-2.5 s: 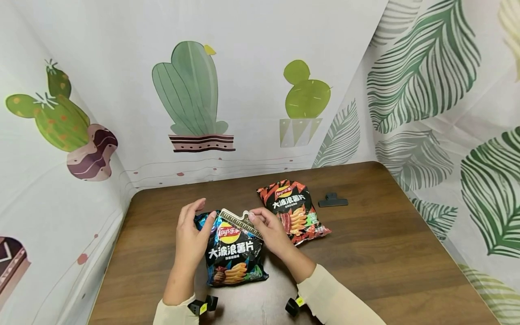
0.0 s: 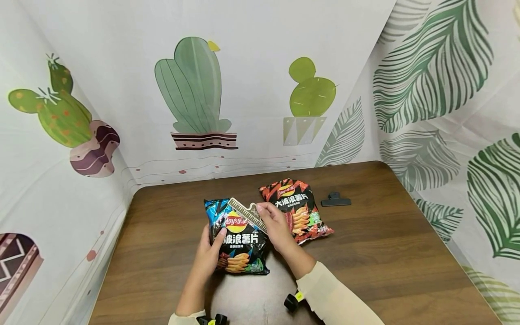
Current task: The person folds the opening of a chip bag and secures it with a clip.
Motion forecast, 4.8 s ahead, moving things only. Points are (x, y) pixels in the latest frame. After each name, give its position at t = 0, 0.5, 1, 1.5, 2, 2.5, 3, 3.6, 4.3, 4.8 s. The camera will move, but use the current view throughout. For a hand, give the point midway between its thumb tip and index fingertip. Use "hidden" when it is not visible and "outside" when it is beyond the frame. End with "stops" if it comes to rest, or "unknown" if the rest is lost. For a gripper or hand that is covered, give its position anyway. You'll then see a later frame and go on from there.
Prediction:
blue and black chip bag: (238, 239) (239, 240) (233, 236) (227, 235) (226, 235) (225, 237) (224, 236) (222, 232) stops
long pale gold clip: (249, 215) (249, 215) (241, 210) (237, 208) (235, 206) (234, 208) (235, 208) (233, 206) stops
left hand: (222, 225) (222, 226) (217, 226) (211, 223) (208, 221) (204, 222) (202, 223) (201, 220) stops
right hand: (257, 208) (258, 208) (257, 208) (249, 223) (245, 234) (244, 234) (246, 232) (243, 232) stops

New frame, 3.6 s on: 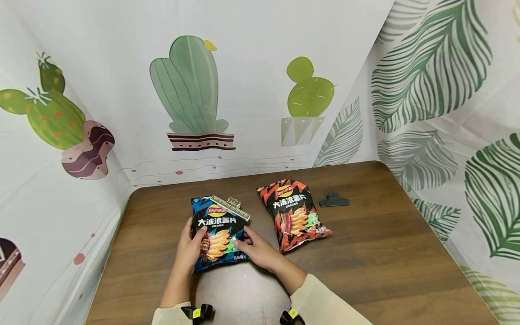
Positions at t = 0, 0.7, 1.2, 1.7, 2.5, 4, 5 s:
left hand: (198, 222) (194, 218) (195, 220) (192, 222) (192, 221) (214, 216) (230, 219)
right hand: (240, 233) (237, 232) (238, 232) (238, 233) (242, 235) (258, 213) (277, 205)

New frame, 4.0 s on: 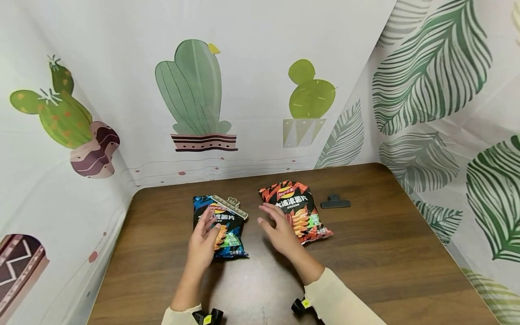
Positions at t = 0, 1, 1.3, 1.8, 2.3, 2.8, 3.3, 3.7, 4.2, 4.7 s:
left hand: (216, 216) (232, 219) (236, 219) (242, 221) (252, 224) (261, 227) (267, 229) (273, 231) stops
right hand: (260, 213) (279, 205) (285, 204) (293, 202) (301, 200) (308, 199) (313, 202) stops

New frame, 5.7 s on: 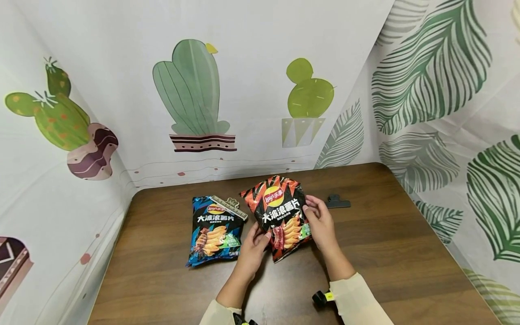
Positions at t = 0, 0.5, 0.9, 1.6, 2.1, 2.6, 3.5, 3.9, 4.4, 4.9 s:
red and black chip bag: (281, 218) (280, 217) (278, 218) (275, 217) (273, 216) (271, 219) (270, 232) (270, 235) stops
left hand: (266, 227) (264, 225) (265, 228) (254, 222) (239, 210) (233, 197) (252, 199) (251, 201) (252, 203) (251, 208)
right hand: (308, 202) (305, 200) (303, 199) (300, 199) (299, 199) (295, 200) (287, 205) (286, 206) (286, 205) (286, 212)

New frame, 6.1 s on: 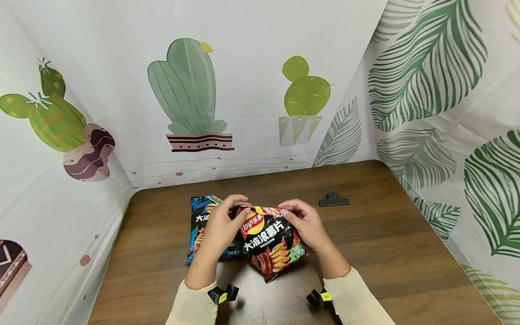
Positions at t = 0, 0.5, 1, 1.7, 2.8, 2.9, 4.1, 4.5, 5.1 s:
right hand: (283, 210) (283, 211) (282, 211) (284, 207) (296, 203) (297, 202) (308, 198) (313, 197) (320, 197)

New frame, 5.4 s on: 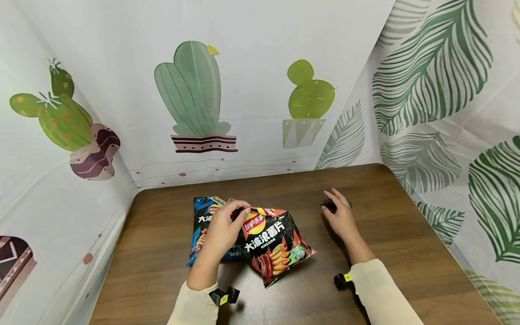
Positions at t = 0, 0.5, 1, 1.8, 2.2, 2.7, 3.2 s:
right hand: (326, 200) (330, 200) (333, 201) (336, 202) (336, 205) stops

